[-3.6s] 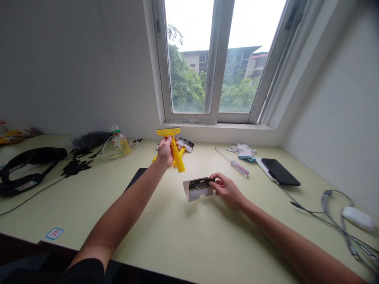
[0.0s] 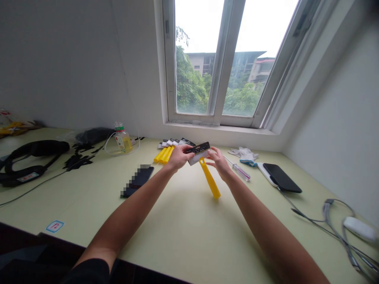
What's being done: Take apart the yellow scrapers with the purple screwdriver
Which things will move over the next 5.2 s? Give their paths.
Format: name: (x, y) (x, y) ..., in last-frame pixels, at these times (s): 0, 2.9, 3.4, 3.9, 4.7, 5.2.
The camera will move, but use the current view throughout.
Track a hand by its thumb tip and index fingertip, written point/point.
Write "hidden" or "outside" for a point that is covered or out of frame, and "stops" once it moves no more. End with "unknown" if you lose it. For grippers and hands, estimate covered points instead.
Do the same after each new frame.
yellow scraper with card sleeve: (162, 153) (162, 153) (165, 146) stops
left hand: (195, 155)/(196, 150) (185, 184)/(190, 183) (169, 148)/(169, 147) (174, 152)/(171, 148) stops

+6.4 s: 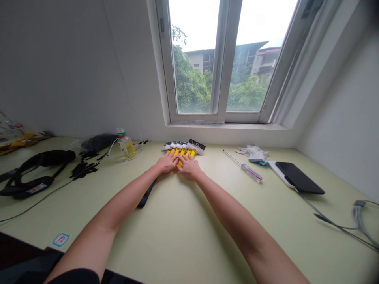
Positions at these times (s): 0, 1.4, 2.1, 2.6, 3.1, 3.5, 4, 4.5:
yellow scraper: (193, 154) (212, 154) (212, 158) stops
black and white card sleeve: (197, 147) (214, 147) stops
yellow scraper with card sleeve: (188, 154) (206, 154) (207, 157) stops
yellow scraper with card sleeve: (182, 153) (200, 154) stops
yellow scraper with card sleeve: (177, 153) (195, 154) stops
yellow scraper with card sleeve: (172, 152) (189, 154) stops
yellow scraper with card sleeve: (168, 152) (184, 155) stops
left hand: (179, 160)/(180, 155) (201, 162)/(199, 156) (202, 161)/(198, 155) unknown
right hand: (176, 165)/(176, 157) (200, 169)/(197, 160) (304, 172)/(293, 165) (314, 180)/(299, 174) (312, 180)/(298, 172) (313, 182)/(299, 177) (318, 182)/(302, 177) (312, 181)/(295, 176)

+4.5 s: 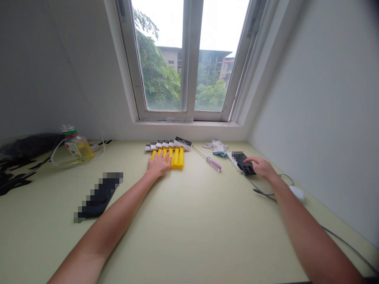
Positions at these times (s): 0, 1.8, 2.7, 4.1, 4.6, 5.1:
left hand: (170, 158)/(168, 153) (170, 158)/(168, 153) (170, 158)/(168, 153) (170, 166)/(169, 158) (166, 165)/(167, 157) (171, 166)/(170, 156)

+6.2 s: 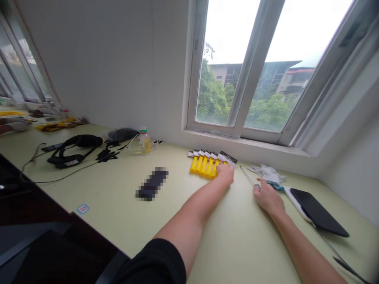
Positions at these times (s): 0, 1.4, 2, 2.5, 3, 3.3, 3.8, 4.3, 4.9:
yellow scraper: (224, 165) (219, 182) (224, 189) (219, 190) (213, 184) (221, 179) (225, 178) (211, 189) (215, 195)
black and white card sleeve: (227, 159) (225, 168) (227, 171) (217, 173) (213, 167) (221, 164) (227, 164) (212, 169) (222, 183)
left hand: (234, 179)/(230, 171) (222, 183)/(219, 174) (213, 171)/(208, 170) (214, 173)/(208, 168) (211, 169)/(212, 170) (203, 168)/(208, 169) (201, 175)/(204, 182) (215, 172)/(218, 179) (221, 182)/(223, 194)

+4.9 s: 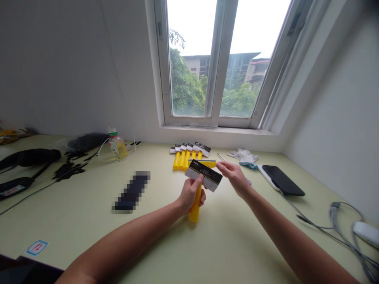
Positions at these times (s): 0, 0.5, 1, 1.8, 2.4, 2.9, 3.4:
yellow scraper: (198, 189) (206, 190) (219, 168) (232, 161) (224, 163) (225, 162) (248, 153)
black and white card sleeve: (204, 175) (209, 183) (216, 192) (227, 196) (220, 195) (219, 194) (216, 196)
left hand: (203, 174)/(206, 185) (210, 184)/(214, 183) (216, 195)/(221, 191) (220, 196)/(222, 196) (217, 193)/(208, 172) (216, 192)/(206, 178) (211, 189)/(202, 184)
right hand: (216, 165)/(213, 168) (218, 163)/(218, 170) (237, 149)/(235, 155) (254, 140)/(253, 146) (244, 145)/(244, 151) (246, 145)/(247, 150) (278, 135)/(278, 141)

